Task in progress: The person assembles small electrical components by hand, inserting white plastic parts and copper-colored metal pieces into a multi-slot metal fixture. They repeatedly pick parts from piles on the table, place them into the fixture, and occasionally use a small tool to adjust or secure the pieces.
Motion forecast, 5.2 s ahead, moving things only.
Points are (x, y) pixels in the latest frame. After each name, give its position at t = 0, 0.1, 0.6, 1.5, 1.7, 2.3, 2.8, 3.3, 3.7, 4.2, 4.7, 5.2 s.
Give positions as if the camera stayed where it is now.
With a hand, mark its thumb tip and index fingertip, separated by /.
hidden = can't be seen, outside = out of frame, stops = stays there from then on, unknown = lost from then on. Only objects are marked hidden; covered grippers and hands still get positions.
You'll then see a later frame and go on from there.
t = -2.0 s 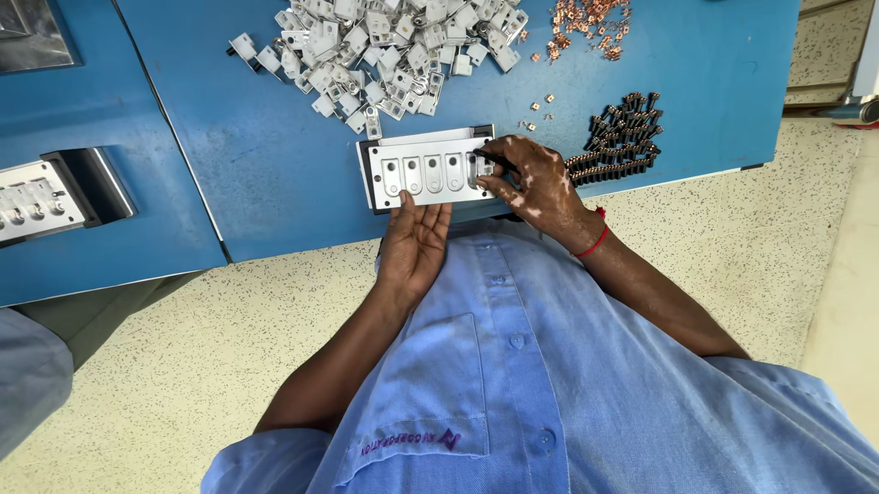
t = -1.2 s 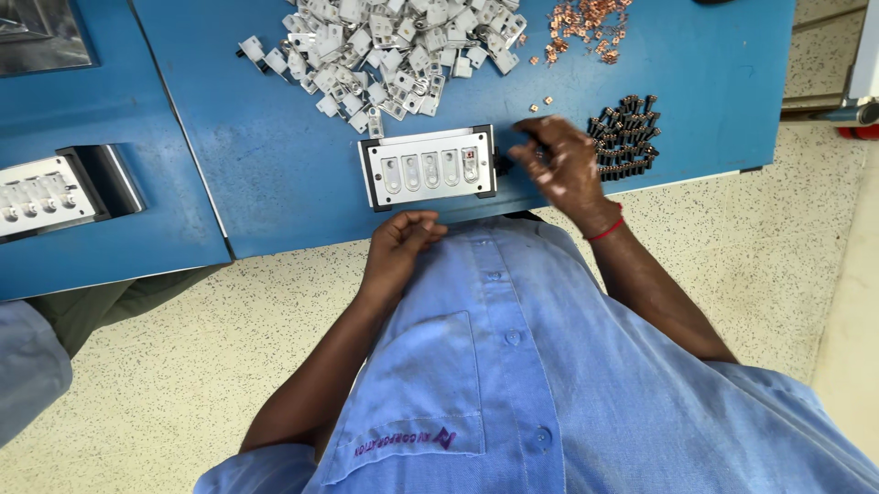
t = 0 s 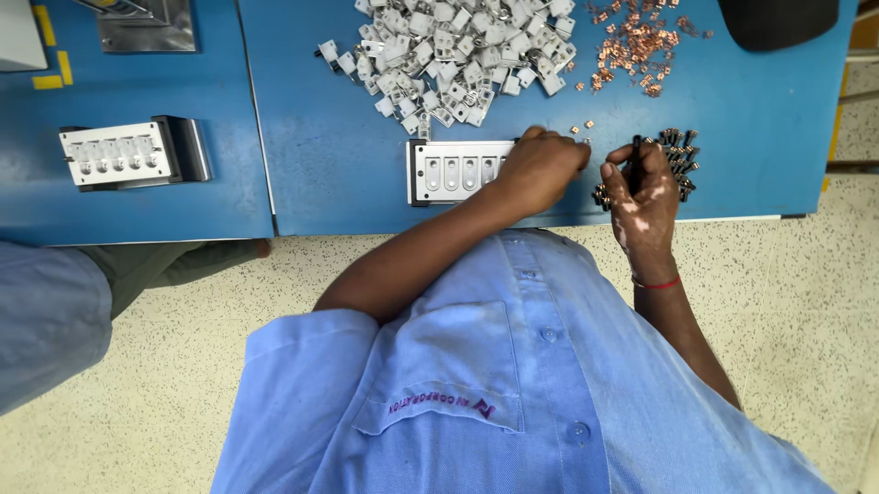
thin black hand tool: (636, 159) (619, 168) (529, 204) (563, 174) (537, 160) (513, 171) (504, 167) (504, 164) (502, 169) (500, 165) (509, 166) (513, 172)
small white plastic housing: (328, 51) (328, 51) (328, 51) (332, 100) (386, 141) (488, 179) (486, 170) (491, 168) (491, 170) stops
small white plastic housing: (346, 63) (346, 63) (346, 63) (313, 106) (367, 142) (474, 180) (471, 167) (472, 166) (474, 169) stops
left hand: (573, 177)/(574, 171) (577, 174)/(582, 165) (500, 207)/(503, 194) (338, 111)/(322, 98) (397, 147)/(385, 134) (494, 187)/(490, 170) (489, 181)/(485, 155) (490, 179)/(483, 151) (476, 181)/(478, 153) (481, 179)/(478, 152) (479, 180)/(479, 153) (461, 104)/(459, 80)
right hand: (599, 165)/(611, 164) (587, 176)/(598, 168) (509, 218)/(512, 198) (542, 191)/(544, 196) (528, 172)/(524, 176) (493, 185)/(505, 165) (501, 182)/(512, 169) (498, 177)/(497, 154) (500, 181)/(512, 158) (491, 180)/(500, 156) stops

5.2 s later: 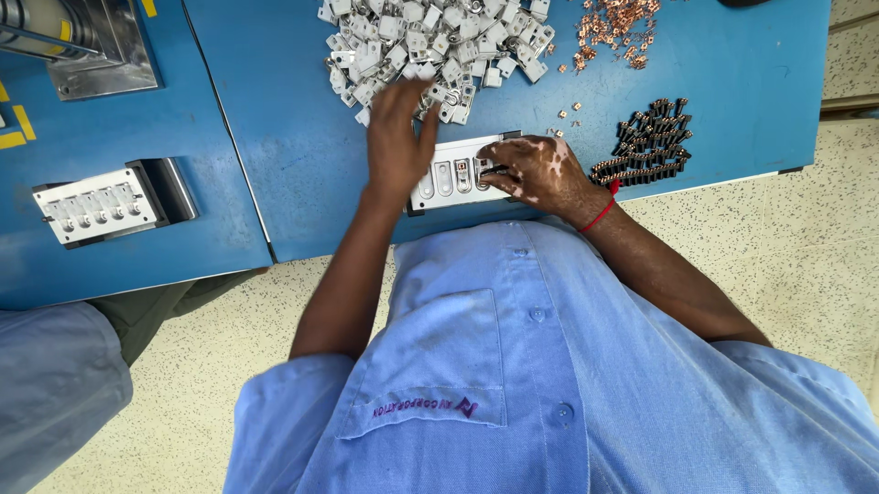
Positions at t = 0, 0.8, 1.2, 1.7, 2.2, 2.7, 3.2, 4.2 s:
thin black hand tool: (496, 169) (574, 140) (591, 154) (566, 137) (557, 148) (543, 166) (582, 154) (520, 161)
small white plastic housing: hidden (467, 96) (520, 160) (517, 147) (491, 169) (465, 178) (490, 172) (481, 168)
left hand: (436, 106)/(430, 82) (467, 108)/(464, 90) (521, 170)/(522, 153) (515, 161)/(521, 139) (503, 180)/(503, 150) (475, 186)/(475, 158) (497, 181)/(496, 154) (484, 178)/(487, 155)
right hand: (480, 184)/(482, 155) (553, 154)/(558, 144) (555, 155)/(567, 147) (534, 144)/(536, 110) (574, 156)/(577, 143) (544, 168)/(541, 167) (579, 160)/(578, 158) (527, 169)/(518, 164)

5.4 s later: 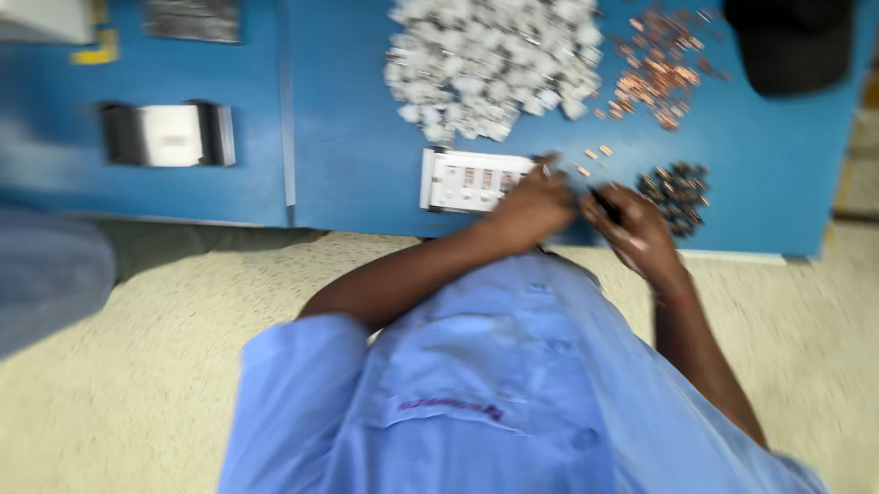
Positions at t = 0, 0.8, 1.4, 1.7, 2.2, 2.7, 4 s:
thin black hand tool: (606, 207) (595, 216) (565, 215) (577, 228) (587, 211) (599, 167) (563, 189)
left hand: (551, 217)/(557, 214) (552, 202)/(562, 190) (528, 194)/(532, 187) (468, 124)/(452, 88) (458, 95)/(446, 70) (519, 176)/(525, 158) (532, 200)/(538, 176)
right hand: (588, 218)/(590, 211) (561, 216)/(567, 201) (532, 214)/(536, 191) (555, 248)/(551, 240) (569, 232)/(567, 224) (582, 180)/(581, 170) (535, 195)/(533, 164)

